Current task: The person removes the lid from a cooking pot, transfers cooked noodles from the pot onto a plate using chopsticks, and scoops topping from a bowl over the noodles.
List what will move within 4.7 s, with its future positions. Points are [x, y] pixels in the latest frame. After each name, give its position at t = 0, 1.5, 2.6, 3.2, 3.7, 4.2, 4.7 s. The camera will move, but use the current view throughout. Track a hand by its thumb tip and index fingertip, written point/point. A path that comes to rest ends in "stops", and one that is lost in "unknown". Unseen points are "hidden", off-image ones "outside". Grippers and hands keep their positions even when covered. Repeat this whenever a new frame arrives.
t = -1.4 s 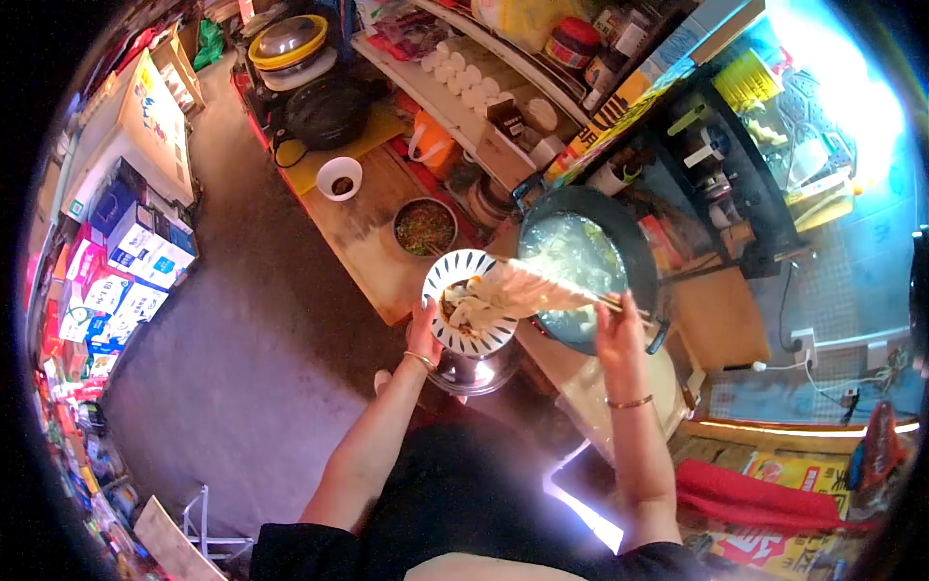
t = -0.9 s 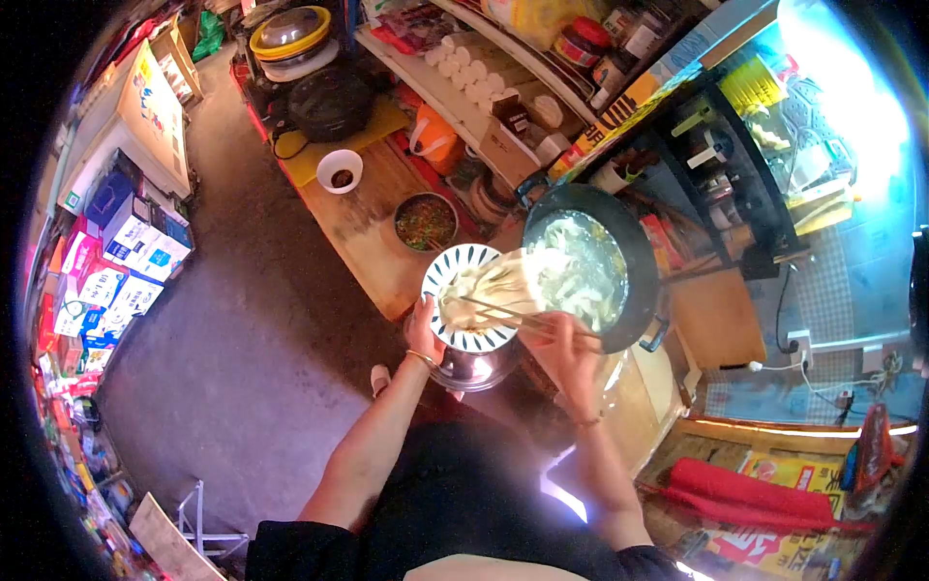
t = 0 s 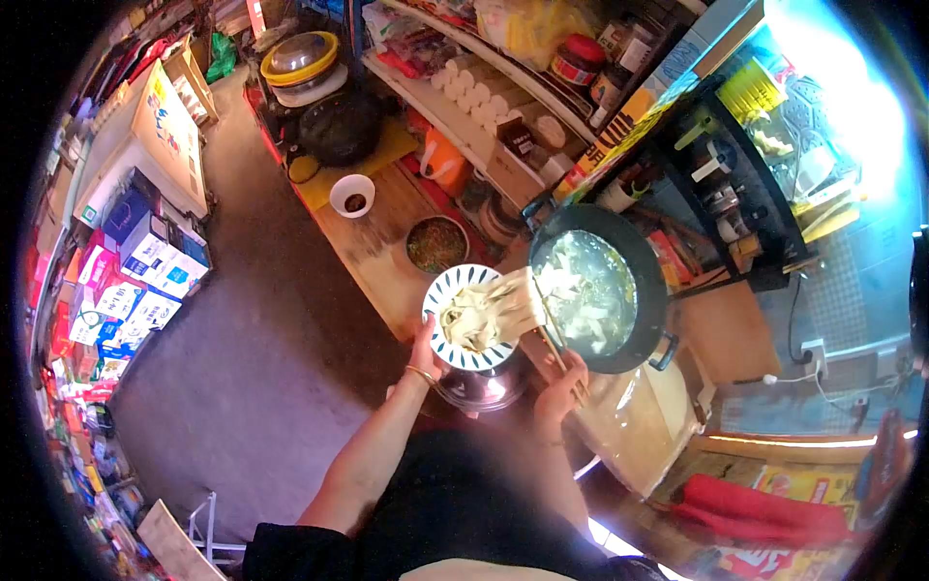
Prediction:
pair of light wooden chopsticks: [556, 353] [543, 305] [549, 325] [538, 326] [568, 340] [563, 309] [547, 331]
wide flat noodles: [491, 311] [482, 310] [480, 310] [477, 307] [474, 311] [478, 305] [465, 316]
right hand: [582, 362]/[569, 352] [549, 326]/[549, 320] [560, 363]/[559, 349] [573, 328]/[553, 329] [571, 362]/[568, 354] [596, 317]/[580, 314] [578, 324]/[557, 330]

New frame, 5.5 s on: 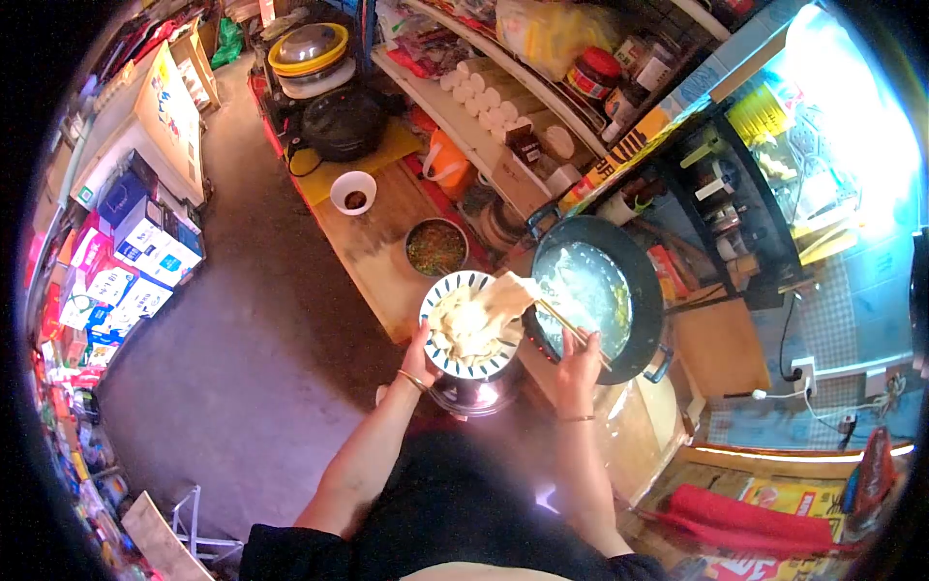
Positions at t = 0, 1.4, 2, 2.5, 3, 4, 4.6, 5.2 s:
white plate with blue striped rim: [470, 324] [471, 326] [475, 321] [468, 323] [477, 326] [508, 359] [490, 370] [479, 350]
pair of light wooden chopsticks: [562, 321] [585, 314] [571, 359] [572, 350] [524, 352] [579, 343] [611, 305] [581, 293]
wide flat noodles: [480, 317] [484, 319] [475, 324] [471, 324] [477, 327] [509, 361] [491, 372] [480, 351]
left hand: [424, 318]/[442, 314] [425, 321]/[445, 315] [428, 318]/[443, 310] [418, 319]/[444, 314] [424, 320]/[448, 314] [452, 379]/[466, 354] [434, 386]/[450, 359] [429, 365]/[442, 345]
right hand: [595, 331]/[582, 329] [624, 332]/[607, 328] [611, 356]/[592, 356] [609, 361]/[590, 357] [542, 363]/[539, 362] [604, 354]/[585, 337] [630, 302]/[619, 304] [612, 307]/[605, 308]

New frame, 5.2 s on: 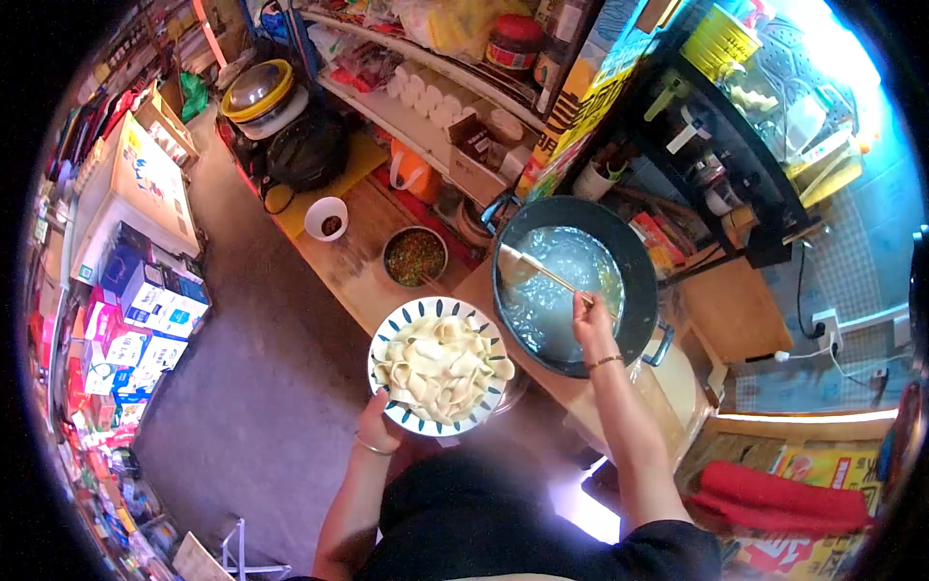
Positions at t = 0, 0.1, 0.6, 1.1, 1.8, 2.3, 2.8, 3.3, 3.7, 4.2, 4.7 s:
white plate with blue striped rim: [437, 366] [441, 363] [459, 350] [460, 347] [447, 351] [452, 350] [451, 347] [451, 348] [452, 350] [454, 353] [444, 363]
pair of light wooden chopsticks: [559, 280] [569, 283] [637, 262] [615, 265] [586, 331] [570, 307] [567, 324] [551, 352] [486, 370] [485, 389] [526, 376]
wide flat noodles: [438, 367] [441, 364] [458, 352] [462, 350] [448, 353] [454, 352] [451, 350] [452, 351] [452, 353] [454, 356] [442, 364]
left hand: [382, 390]/[403, 365] [385, 385]/[407, 362] [406, 362]/[424, 341] [412, 357]/[432, 336] [403, 362]/[420, 348] [409, 367]/[421, 348] [411, 361]/[423, 342] [411, 362]/[424, 345] [412, 363]/[423, 344] [414, 366]/[425, 346] [401, 378]/[413, 350]
right hand: [596, 290]/[588, 292] [603, 291]/[596, 293] [693, 278]/[679, 284] [701, 278]/[682, 288] [614, 326]/[599, 331] [605, 296]/[589, 301] [594, 311]/[580, 319] [553, 357]/[551, 357] [516, 376]/[515, 376] [504, 393]/[502, 392] [560, 364]/[538, 368]

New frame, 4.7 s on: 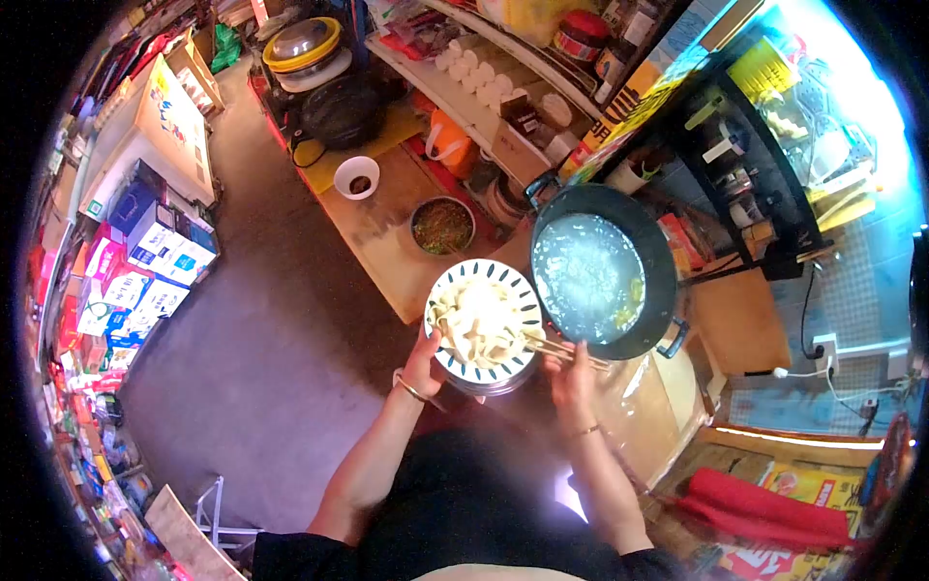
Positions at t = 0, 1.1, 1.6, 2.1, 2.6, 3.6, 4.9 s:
white plate with blue striped rim: [482, 321] [430, 305] [402, 277] [357, 236] [372, 218] [382, 214] [382, 214]
pair of light wooden chopsticks: [552, 349] [505, 316] [470, 290] [420, 226] [412, 249] [438, 263] [422, 192]
wide flat noodles: [479, 322] [428, 309] [400, 278] [358, 238] [373, 219] [383, 215] [383, 215]
metal bowl of chopped pepper topping: [441, 227] [441, 227] [441, 227] [441, 227] [441, 227] [441, 227] [390, 210]
pair of brown wooden chopsticks: [460, 253] [460, 253] [460, 253] [460, 253] [460, 253] [460, 253] [408, 235]
left hand: [436, 332]/[446, 308] [381, 316]/[401, 301] [352, 288]/[379, 279] [320, 241]/[343, 240] [348, 217]/[361, 222] [351, 202]/[352, 206] [365, 232]/[369, 223]
right hand: [586, 340]/[565, 343] [540, 303]/[516, 309] [496, 275]/[479, 283] [440, 217]/[432, 228] [433, 243]/[422, 242] [454, 260]/[446, 262] [428, 197]/[428, 194]

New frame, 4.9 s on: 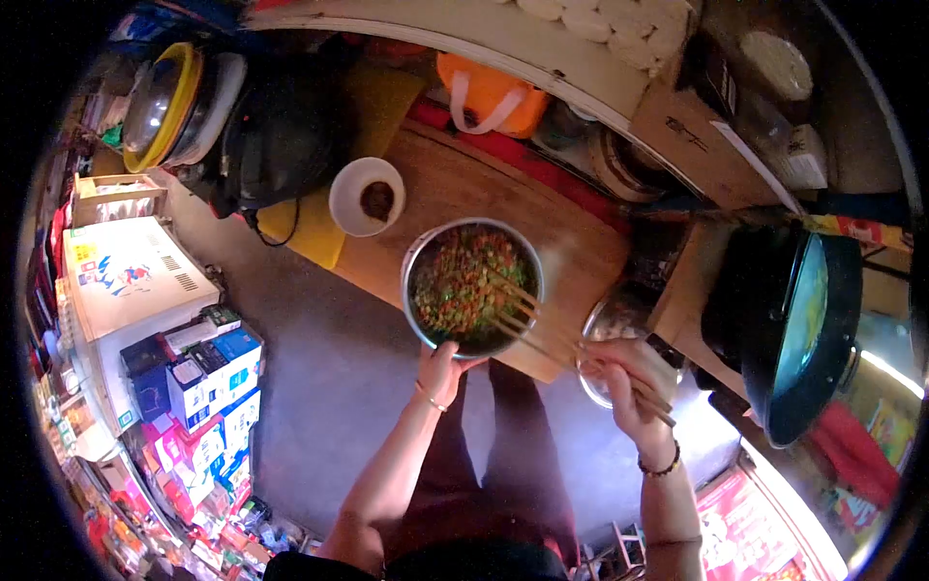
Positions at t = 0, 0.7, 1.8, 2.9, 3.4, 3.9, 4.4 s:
pair of light wooden chopsticks: [584, 350] [445, 357] [452, 362] [453, 360] [453, 347] [493, 324] [511, 343]
metal bowl of chopped pepper topping: [472, 288] [393, 335] [393, 338] [386, 342] [382, 347] [378, 356] [400, 359]
pair of brown wooden chopsticks: [540, 346] [432, 368] [430, 373] [426, 374] [432, 387] [413, 415] [430, 429]
left hand: [456, 346]/[447, 315] [391, 378]/[389, 360] [393, 379]/[389, 363] [389, 388]/[377, 362] [384, 392]/[377, 367] [370, 391]/[382, 377] [388, 398]/[398, 378]
right hand: [604, 364]/[598, 353] [445, 378]/[441, 361] [459, 381]/[457, 373] [466, 385]/[464, 371] [467, 367]/[463, 355] [533, 311]/[516, 319] [573, 332]/[558, 337]

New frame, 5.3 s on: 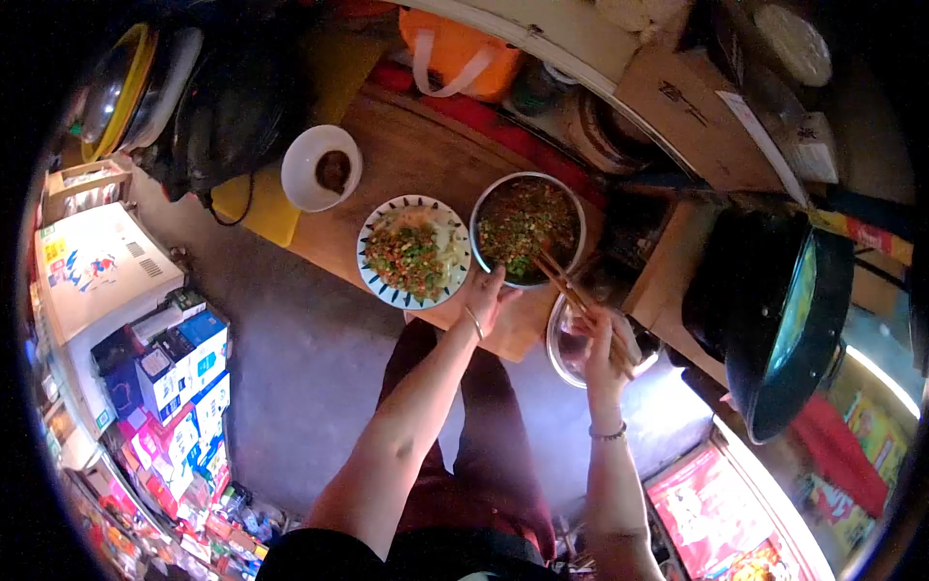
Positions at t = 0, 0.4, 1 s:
pair of light wooden chopsticks: [588, 308] [526, 296] [600, 250]
pair of brown wooden chopsticks: [570, 295] [555, 282] [555, 282]
left hand: [501, 275]/[504, 266] [385, 320]/[392, 311] [536, 314]/[543, 313]
right hand: [600, 317]/[593, 310] [561, 313]/[553, 308] [598, 264]/[591, 259]

